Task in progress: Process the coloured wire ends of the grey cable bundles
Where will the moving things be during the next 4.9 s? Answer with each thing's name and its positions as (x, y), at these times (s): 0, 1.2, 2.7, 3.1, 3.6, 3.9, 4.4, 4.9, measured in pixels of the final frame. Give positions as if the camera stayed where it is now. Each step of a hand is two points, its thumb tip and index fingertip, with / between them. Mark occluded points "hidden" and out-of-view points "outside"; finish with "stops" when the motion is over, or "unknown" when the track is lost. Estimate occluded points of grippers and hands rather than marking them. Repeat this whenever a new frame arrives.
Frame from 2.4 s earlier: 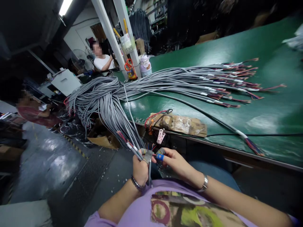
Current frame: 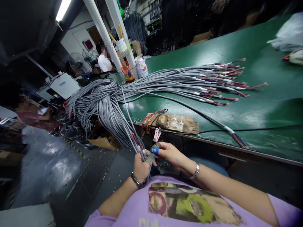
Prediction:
bunch of grey cables with coloured wire ends: (143, 156) (142, 146) (143, 150) (140, 152) (142, 150) stops
left hand: (154, 153)/(156, 163) (155, 147)/(154, 151) (156, 148)/(157, 154) (153, 149)/(155, 153) (155, 145)/(157, 153) (154, 147)/(156, 154) (152, 145)/(154, 150) (153, 145)/(156, 153)
right hand: (151, 150)/(155, 152) (161, 129)/(155, 133) (159, 128)/(154, 133) (159, 130)/(154, 133) (159, 128)/(154, 132) (162, 128)/(154, 133) (163, 129)/(157, 137) (160, 128)/(154, 133)

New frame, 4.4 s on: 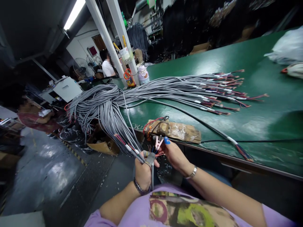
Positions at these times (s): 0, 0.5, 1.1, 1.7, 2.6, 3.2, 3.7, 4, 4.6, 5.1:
bunch of grey cables with coloured wire ends: (141, 159) (143, 158) (140, 163) (142, 159) (149, 163) (145, 163) (141, 162) (141, 162) (138, 162) (140, 160)
left hand: (153, 153)/(155, 158) (154, 153)/(157, 162) (151, 156)/(153, 163) (153, 154)/(155, 159) (162, 166)/(160, 176) (160, 165)/(161, 174) (155, 159)/(159, 168) (154, 159)/(158, 167) (150, 157)/(151, 160) (153, 157)/(154, 162)
right hand: (164, 138)/(158, 145) (161, 136)/(155, 140) (162, 138)/(156, 143) (160, 137)/(156, 142) (156, 159)/(159, 163) (153, 159)/(156, 162) (152, 157)/(155, 159) (154, 157)/(157, 160) (154, 160)/(158, 164) (163, 140)/(158, 147)

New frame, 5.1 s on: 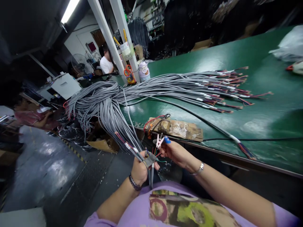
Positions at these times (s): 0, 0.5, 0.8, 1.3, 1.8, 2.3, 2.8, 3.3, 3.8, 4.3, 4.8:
left hand: (155, 155)/(155, 160) (159, 153)/(159, 159) (160, 156)/(160, 161) (157, 154)/(159, 160) (159, 153)/(160, 161) (156, 154)/(157, 159) (156, 152)/(157, 157) (158, 153)/(157, 162) (160, 151)/(159, 158) (155, 157)/(156, 164) (158, 160)/(160, 171)
right hand: (164, 138)/(159, 145) (164, 136)/(158, 142) (167, 134)/(157, 140) (162, 137)/(157, 141) (163, 137)/(158, 140) (162, 137)/(157, 141) (162, 137)/(159, 141) (162, 138)/(158, 140) (162, 138)/(158, 141) (163, 138)/(159, 140) (155, 156)/(156, 159)

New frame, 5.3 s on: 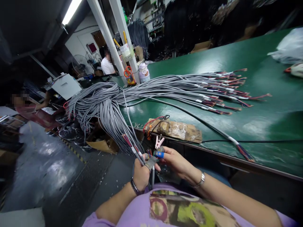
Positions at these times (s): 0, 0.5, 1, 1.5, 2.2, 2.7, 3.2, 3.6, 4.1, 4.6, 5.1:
left hand: (155, 156)/(158, 165) (158, 152)/(159, 160) (158, 154)/(159, 162) (155, 157)/(157, 166) (155, 158)/(157, 165) (157, 160)/(159, 169) (152, 157)/(153, 160) (158, 154)/(159, 159) (157, 157)/(158, 162) (158, 156)/(160, 165) (158, 158)/(161, 169)
right hand: (157, 154)/(158, 156) (162, 136)/(156, 142) (162, 135)/(158, 142) (158, 157)/(160, 159) (160, 152)/(159, 156) (155, 155)/(160, 160) (165, 142)/(160, 149) (162, 137)/(157, 142) (164, 136)/(158, 144) (157, 149)/(158, 153) (156, 157)/(159, 158)

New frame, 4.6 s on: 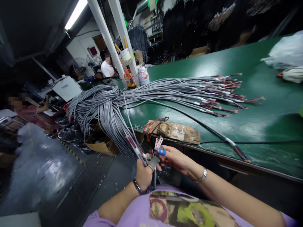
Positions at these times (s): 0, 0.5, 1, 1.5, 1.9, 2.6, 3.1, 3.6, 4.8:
bunch of grey cables with coloured wire ends: (144, 161) (144, 164) (139, 160) (143, 159) (142, 161) (142, 158) (144, 159) (140, 161) (153, 167)
left hand: (157, 157)/(159, 166) (157, 158)/(160, 170) (152, 156)/(153, 160) (157, 155)/(159, 162) (154, 157)/(157, 165) (153, 152)/(155, 159) (155, 153)/(157, 160) (152, 156)/(154, 161) (167, 170)/(165, 180)
right hand: (157, 150)/(157, 154) (155, 158)/(158, 159) (163, 139)/(158, 146) (158, 146)/(155, 153) (154, 154)/(155, 156) (160, 137)/(155, 142) (159, 136)/(155, 140) (161, 137)/(155, 141) (155, 160)/(159, 162)

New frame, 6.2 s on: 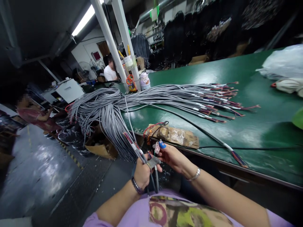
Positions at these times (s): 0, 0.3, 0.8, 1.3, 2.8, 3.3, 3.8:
bunch of grey cables with coloured wire ends: (143, 159) (145, 160) (142, 164) (143, 161) (123, 166) (126, 168) (134, 165)
left hand: (158, 157)/(159, 161) (160, 159)/(161, 164) (156, 162)/(156, 165) (155, 156)/(156, 158) (134, 160)/(137, 161) (141, 165)/(142, 164) (152, 166)/(152, 167)
right hand: (159, 142)/(158, 149) (160, 142)/(158, 148) (161, 140)/(156, 147) (162, 143)/(160, 150) (214, 172)/(216, 195) unknown

